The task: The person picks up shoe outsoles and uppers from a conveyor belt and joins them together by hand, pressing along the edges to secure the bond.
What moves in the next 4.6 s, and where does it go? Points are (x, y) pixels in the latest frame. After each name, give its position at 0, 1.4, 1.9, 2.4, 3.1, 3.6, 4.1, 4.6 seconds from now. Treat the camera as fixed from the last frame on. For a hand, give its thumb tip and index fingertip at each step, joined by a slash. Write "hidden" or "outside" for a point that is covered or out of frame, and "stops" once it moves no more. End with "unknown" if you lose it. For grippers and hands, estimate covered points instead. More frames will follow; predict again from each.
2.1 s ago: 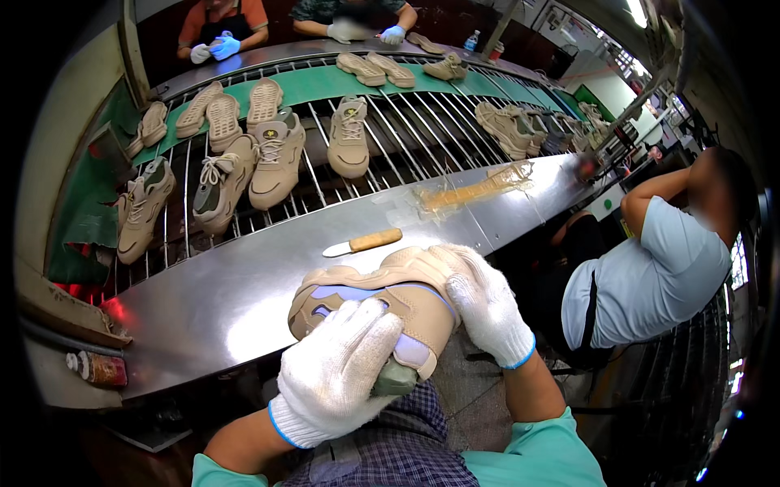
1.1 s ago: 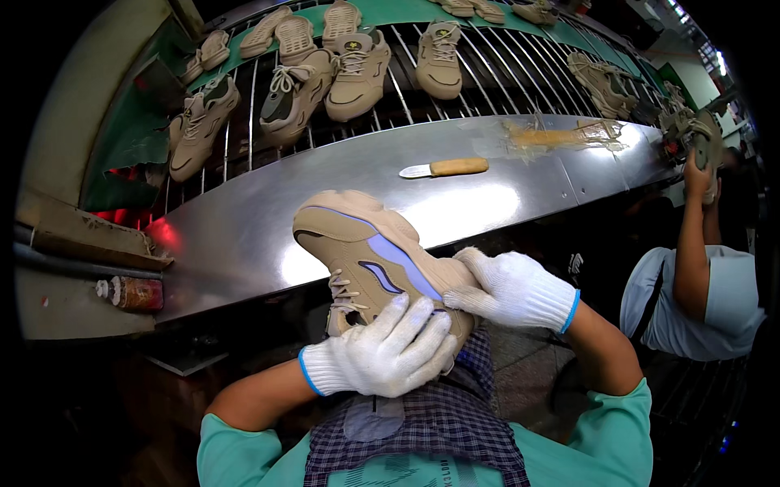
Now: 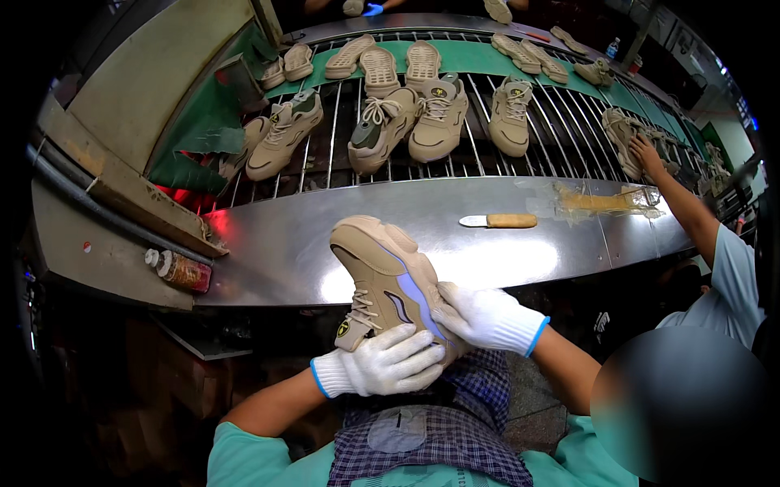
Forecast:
beige sneaker with sole: (392, 286) (370, 325) (567, 169) (596, 145) stops
beige ribbed outsole: (379, 71) (379, 71) (379, 71) (379, 71) (382, 69) (330, 90) (229, 249) (216, 252)
beige ribbed outsole: (422, 63) (422, 63) (422, 63) (422, 63) (424, 65) (383, 65) (298, 238) (308, 244)
wooden-handled knife: (498, 220) (498, 220) (498, 220) (498, 220) (498, 220) (498, 220) (498, 220) (518, 205)
left hand: (427, 376)/(441, 367) (381, 405)/(404, 401) (317, 301)/(305, 273) (335, 200)/(324, 180) (392, 109)/(389, 84) (325, 154)/(313, 124) (255, 321)/(232, 298) (304, 261)/(282, 243)
right hand: (433, 313)/(442, 294) (411, 348)/(384, 318) (616, 178)/(580, 171) (520, 131)/(539, 102) (434, 93)/(438, 88) (396, 98)/(402, 92) (345, 286)/(327, 266) (518, 219)/(525, 205)

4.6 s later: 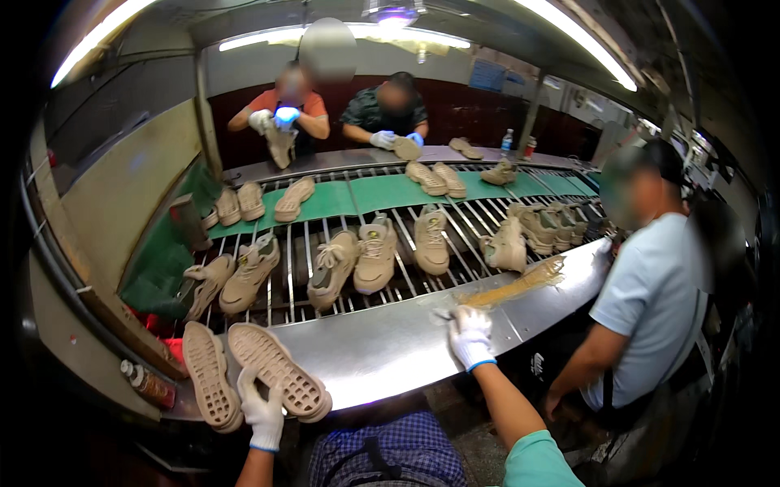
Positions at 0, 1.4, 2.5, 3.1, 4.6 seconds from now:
beige ribbed outsole: (279, 370) (275, 363) (280, 370) (361, 424) (396, 426)
beige laced shoe upper: (333, 268) (382, 373) (409, 428) (419, 439) (428, 444)
left hand: (277, 385)/(255, 370) (312, 367)/(289, 343) (257, 317)/(236, 303) (360, 397)/(363, 369) (395, 442)/(398, 393)
right hand: (451, 325)/(455, 312) (417, 419)/(424, 381) (431, 420)/(410, 424) (447, 427)/(414, 435) (454, 435)/(424, 433)

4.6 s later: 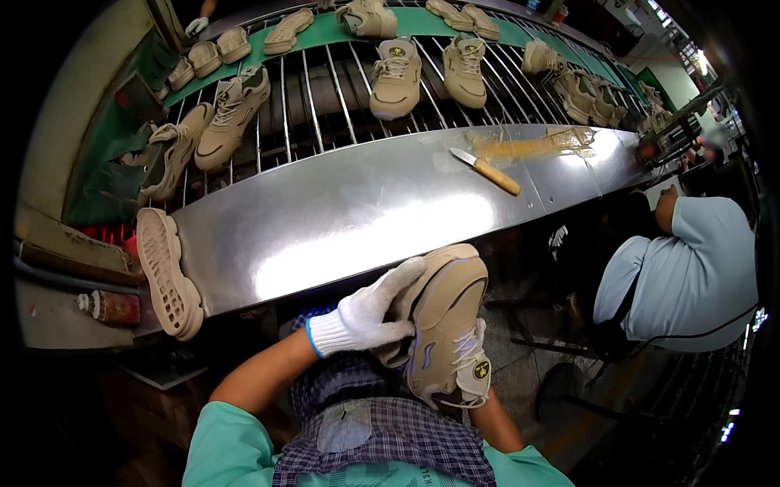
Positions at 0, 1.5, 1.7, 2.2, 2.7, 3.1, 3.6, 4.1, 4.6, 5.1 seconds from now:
beige ribbed outsole: (408, 304) (362, 306) (338, 273) (382, 306) (407, 333) (399, 325) (397, 337) (393, 319) (411, 340) (382, 302)
beige laced shoe upper: (448, 331) (414, 308) (366, 298) (344, 346) (349, 344) (351, 355) (346, 358) (343, 338) (358, 357) (377, 351)
left hand: (410, 330)/(414, 260) (376, 230)/(382, 197) (312, 200)/(339, 193) (306, 244)/(331, 244) (324, 231)/(340, 240) (356, 249)/(352, 247) (370, 241)/(347, 260) (300, 223)/(315, 225) (314, 243)/(325, 229) (298, 311)/(338, 305)
right hand: (475, 318)/(437, 312) (450, 291)/(405, 291) (402, 290)/(380, 291) (404, 344)/(390, 301) (348, 249)/(350, 229) (392, 335)/(395, 270) (383, 328)/(366, 279) (392, 305)/(381, 272) (333, 249)/(351, 243) (459, 412)/(449, 303)

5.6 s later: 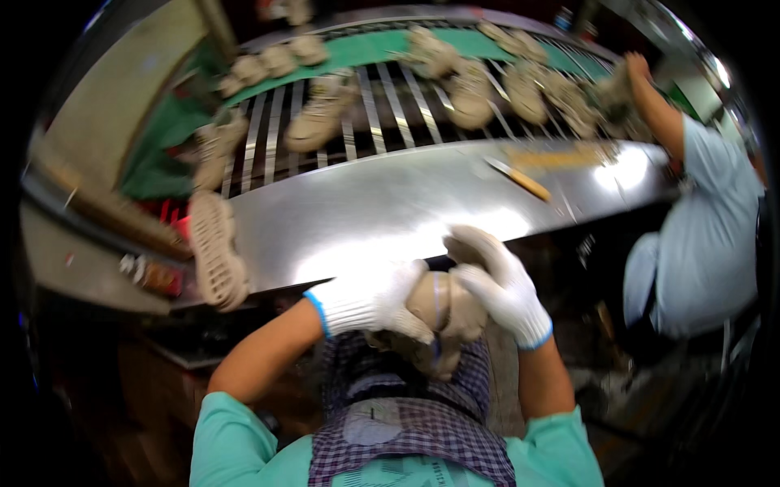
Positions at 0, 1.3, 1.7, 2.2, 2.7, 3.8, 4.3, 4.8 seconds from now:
beige ribbed outsole: (463, 310) (441, 324) (447, 306) (445, 309) (347, 363) (406, 108) (368, 112) (356, 118)
beige laced shoe upper: (424, 323) (413, 282) (411, 275) (412, 281) (341, 324) (352, 134) (331, 140) (325, 149)
left hand: (425, 340)/(409, 282) (433, 360)/(405, 329) (445, 353)/(411, 317) (441, 351)/(402, 297) (335, 282)/(354, 312) (390, 204)/(331, 129) (332, 118)/(302, 100) (308, 113)/(280, 102)
right hand: (456, 268)/(454, 230) (437, 362)/(461, 303) (456, 339)/(465, 292) (464, 338)/(467, 290) (379, 389)/(386, 352) (404, 90)/(408, 78) (350, 72)/(368, 51) (344, 131)/(371, 109)

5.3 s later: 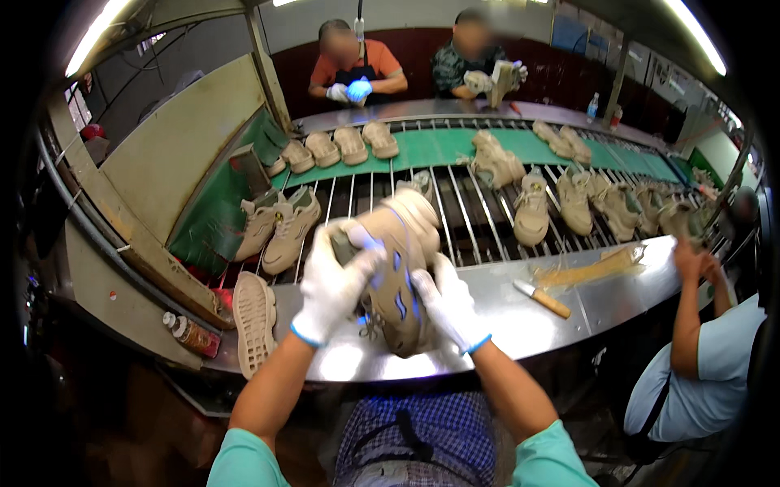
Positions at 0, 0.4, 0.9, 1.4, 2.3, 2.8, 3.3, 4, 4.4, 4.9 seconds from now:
beige ribbed outsole: (255, 323) (255, 323) (255, 323) (255, 323) (255, 323) (255, 323) (255, 323) (290, 332) (395, 394) (402, 398)
beige ribbed outsole: (423, 243) (485, 316) (456, 348) (425, 340) (472, 225) stops
beige laced shoe upper: (390, 278) (463, 354) (424, 367) (398, 357) (447, 234) stops
beige laced shoe upper: (417, 185) (417, 185) (417, 185) (417, 185) (417, 185) (399, 206) (343, 280) (425, 400) (417, 423) (415, 428)
left hand: (382, 256)/(352, 226) (475, 403)/(471, 351) (452, 428)/(467, 412) (427, 426)/(441, 413) (386, 303)/(377, 270) (387, 245)/(379, 221) (337, 324)/(344, 317) (272, 278)/(279, 281) (390, 374)/(398, 342) (414, 431)/(428, 368)
right hand: (419, 274)/(436, 250) (522, 332)/(525, 308) (480, 382)/(505, 361) (419, 331)/(428, 326) (485, 234)/(493, 230) (436, 324)/(436, 316) (435, 321)/(408, 347) (459, 385)/(434, 385) (467, 402)/(429, 403) (463, 417)/(431, 411)

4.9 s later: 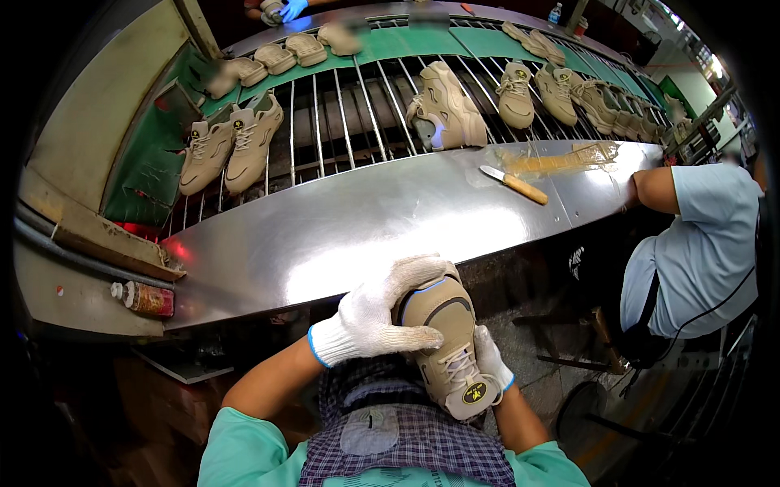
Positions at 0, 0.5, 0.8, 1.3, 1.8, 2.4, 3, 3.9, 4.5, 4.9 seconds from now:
beige ribbed outsole: (408, 310) (410, 319) (430, 314) (443, 322) (435, 291) (398, 323) (411, 342) (413, 362) (398, 336) (410, 366)
beige laced shoe upper: (447, 343) (448, 341) (474, 337) (473, 345) (465, 334) (332, 366) (335, 343) (345, 352) (338, 358) (335, 368)
left hand: (438, 349)/(438, 264) (430, 336)/(447, 262) (442, 328)/(451, 257) (444, 333)/(456, 281) (432, 347)/(421, 284) (348, 321)/(347, 271) (355, 317)/(349, 269) (364, 264)/(353, 278) (308, 241)/(326, 247) (318, 268)/(328, 239)
right hand: (478, 323)/(438, 322) (480, 320)/(431, 318) (498, 319)/(466, 307) (493, 337)/(489, 316) (493, 316)/(465, 303) (425, 372)/(412, 324) (348, 261)/(349, 243) (386, 332)/(380, 284) (401, 331)/(389, 295) (340, 280)/(364, 276)

